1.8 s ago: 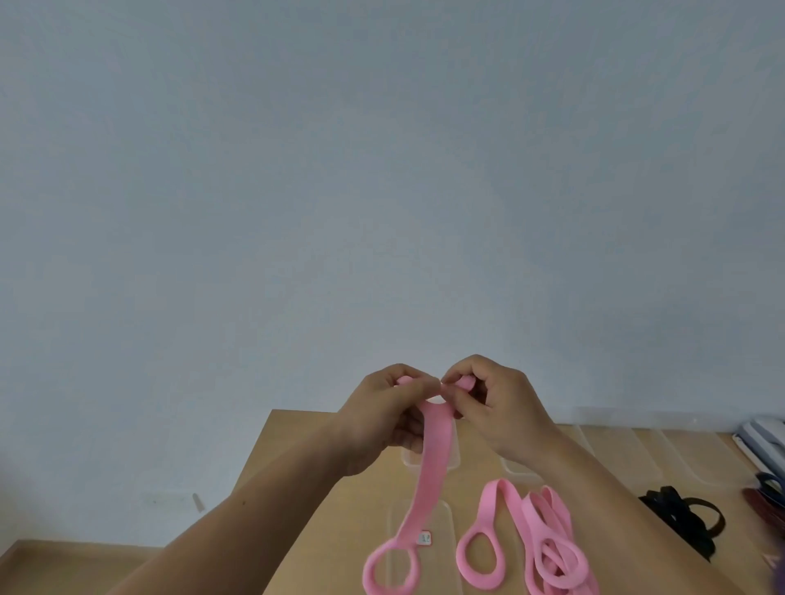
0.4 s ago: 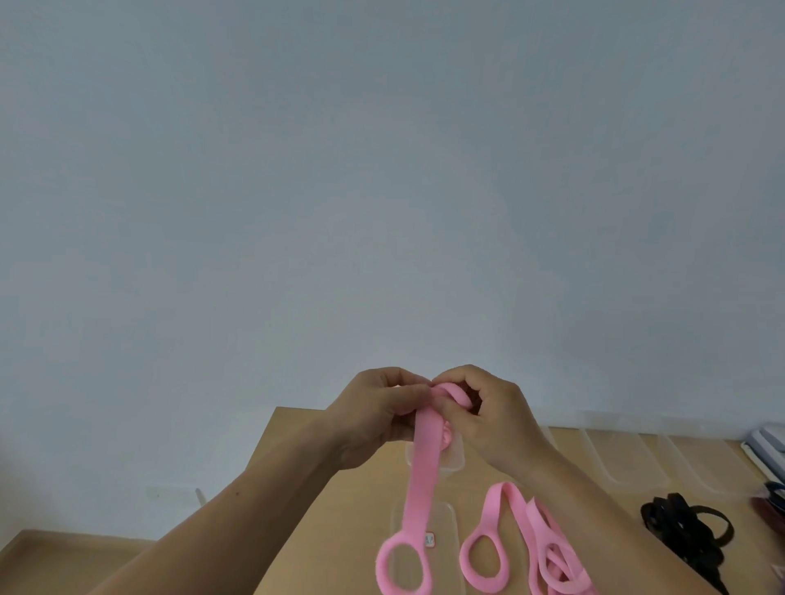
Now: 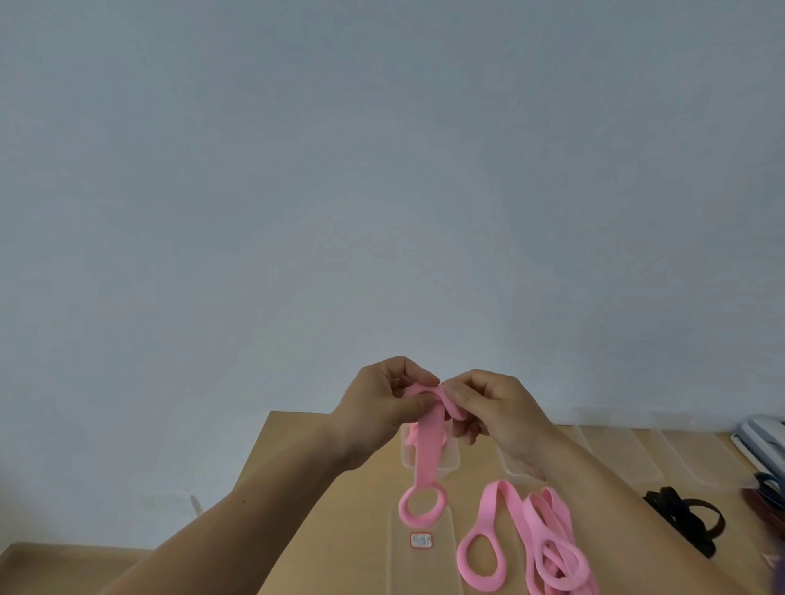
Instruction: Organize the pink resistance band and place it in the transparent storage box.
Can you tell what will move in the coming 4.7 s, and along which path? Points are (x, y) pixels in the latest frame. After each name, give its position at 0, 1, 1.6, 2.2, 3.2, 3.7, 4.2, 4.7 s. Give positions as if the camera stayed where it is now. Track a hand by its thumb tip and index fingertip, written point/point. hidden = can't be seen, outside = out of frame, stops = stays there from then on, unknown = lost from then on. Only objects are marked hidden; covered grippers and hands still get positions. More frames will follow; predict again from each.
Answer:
pink resistance band with loop handles: (429, 439) (428, 445) (423, 437) (415, 440) (423, 431) (419, 416) (422, 430) (422, 422)
left hand: (427, 404)/(431, 389) (425, 409)/(419, 395) (426, 418)/(427, 420) (416, 402)/(409, 395) (426, 393)/(439, 397) (418, 409)/(415, 386) (423, 415)/(415, 405) (424, 403)/(410, 387)
right hand: (445, 385)/(441, 403) (429, 387)/(427, 387) (422, 402)/(428, 394) (421, 395)/(422, 381) (419, 391)/(422, 371) (419, 379)/(423, 388) (423, 396)/(428, 383) (424, 397)/(428, 381)

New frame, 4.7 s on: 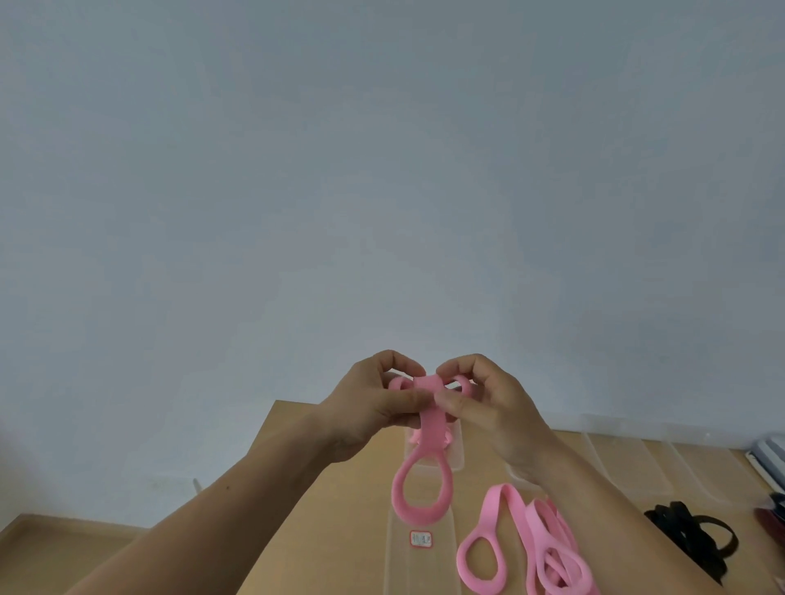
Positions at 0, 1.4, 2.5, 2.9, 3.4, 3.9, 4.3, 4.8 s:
pink resistance band with loop handles: (430, 420) (430, 404) (432, 396) (427, 399) (427, 397) (423, 390) (423, 392) (413, 392)
left hand: (433, 400)/(419, 383) (431, 403)/(424, 390) (436, 414)/(427, 387) (434, 417)/(424, 366) (425, 383)/(436, 410) (431, 415)/(422, 377) (434, 407)/(400, 399) (390, 387)/(389, 395)
right hand: (434, 395)/(438, 379) (436, 405)/(433, 377) (442, 411)/(441, 375) (433, 390)/(431, 392) (426, 408)/(429, 379) (430, 399)/(428, 377) (432, 388)/(429, 381) (422, 375)/(414, 383)

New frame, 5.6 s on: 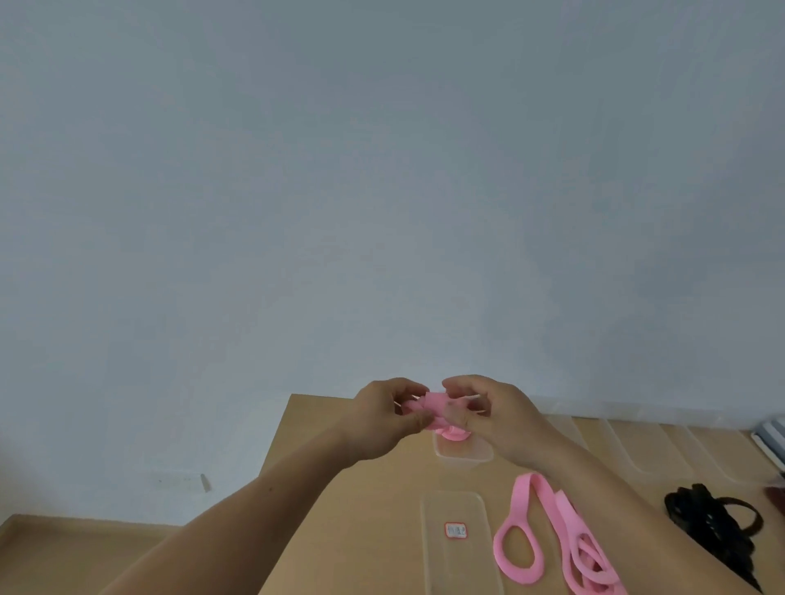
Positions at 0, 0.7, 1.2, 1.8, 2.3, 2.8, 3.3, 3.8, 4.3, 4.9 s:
pink resistance band with loop handles: (437, 406) (462, 441) (457, 456) (457, 458) (456, 456) (458, 451) (464, 452) stops
transparent lid with label: (459, 550) (459, 550) (459, 550) (459, 550) (459, 550) (459, 550) (459, 550) (459, 553) (455, 506) (460, 424)
left hand: (430, 412)/(427, 394) (457, 421)/(452, 424) (446, 436)/(438, 443) (438, 461)/(448, 448) (451, 439)/(455, 422) (451, 435)/(456, 414) (432, 474)/(436, 458) (430, 512)/(418, 499) (423, 482)/(428, 490) (424, 406)/(424, 417)
right hand: (441, 412)/(440, 388) (478, 429)/(482, 437) (463, 437)/(467, 443) (467, 439)/(474, 442) (471, 439)/(476, 446) (468, 448)/(467, 435) (480, 500)/(488, 504) (447, 541)/(477, 499) (462, 458)/(469, 454) (478, 396)/(487, 410)

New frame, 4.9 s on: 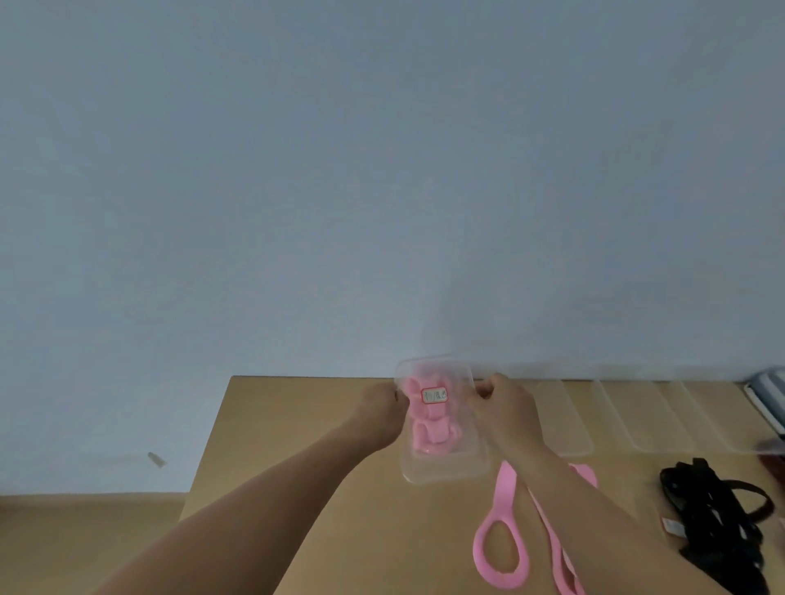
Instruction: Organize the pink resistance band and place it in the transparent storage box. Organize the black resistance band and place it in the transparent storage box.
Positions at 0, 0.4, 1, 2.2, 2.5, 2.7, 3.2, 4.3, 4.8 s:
pink resistance band with loop handles: (508, 470) (508, 470) (508, 470) (508, 470) (508, 470) (508, 470) (508, 470) (544, 475) (654, 546)
left hand: (394, 395)/(394, 414) (396, 394)/(399, 405) (438, 394)/(432, 372) (454, 400)/(436, 368) (453, 398)/(435, 368) (449, 399)/(434, 367) (451, 404)/(438, 374) (510, 456)/(500, 438) (610, 441)/(626, 430)
right hand: (462, 381)/(473, 397) (452, 373)/(465, 393) (465, 388)/(477, 404) (462, 402)/(478, 431) (467, 437)/(478, 450) (468, 439)/(479, 451) (469, 439)/(473, 449) (536, 531)/(525, 517) (653, 438)/(676, 458)

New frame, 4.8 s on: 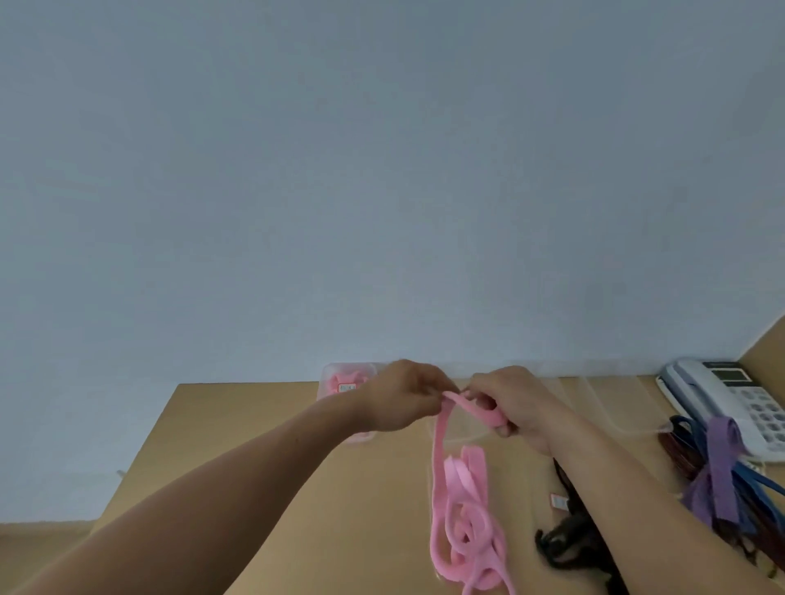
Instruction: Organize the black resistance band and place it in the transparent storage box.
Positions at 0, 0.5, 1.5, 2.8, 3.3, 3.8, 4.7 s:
pink resistance band with loop handles: (438, 472) (528, 377) (537, 408) (517, 423) (534, 417) (505, 423) (505, 419)
left hand: (435, 400)/(454, 392) (476, 328)/(481, 332) (500, 316)/(484, 339) (489, 340)/(491, 339) (479, 326)/(494, 340) (480, 337)/(472, 322) (479, 343)/(478, 328)
right hand: (468, 396)/(477, 407) (540, 276)/(515, 303) (491, 338)/(487, 329) (489, 329)/(486, 325) (496, 334)/(493, 333) (488, 321)/(480, 321) (481, 342)/(487, 324)

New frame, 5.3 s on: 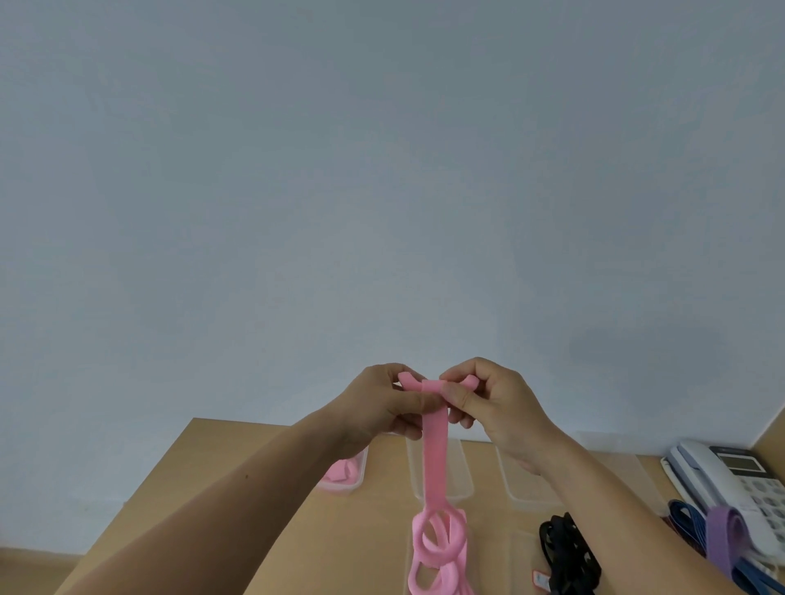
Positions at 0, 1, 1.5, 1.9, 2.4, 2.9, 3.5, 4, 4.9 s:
pink resistance band with loop handles: (434, 451) (434, 438) (436, 453) (441, 434) (444, 424) (437, 438) (438, 427) (441, 427) (439, 419)
left hand: (440, 400)/(429, 397) (442, 402)/(434, 389) (437, 392)/(445, 402) (441, 405)/(432, 387) (450, 404)/(438, 403) (445, 394)/(444, 401) (446, 399)/(433, 375) (445, 401)/(443, 406) (441, 422)/(435, 393)

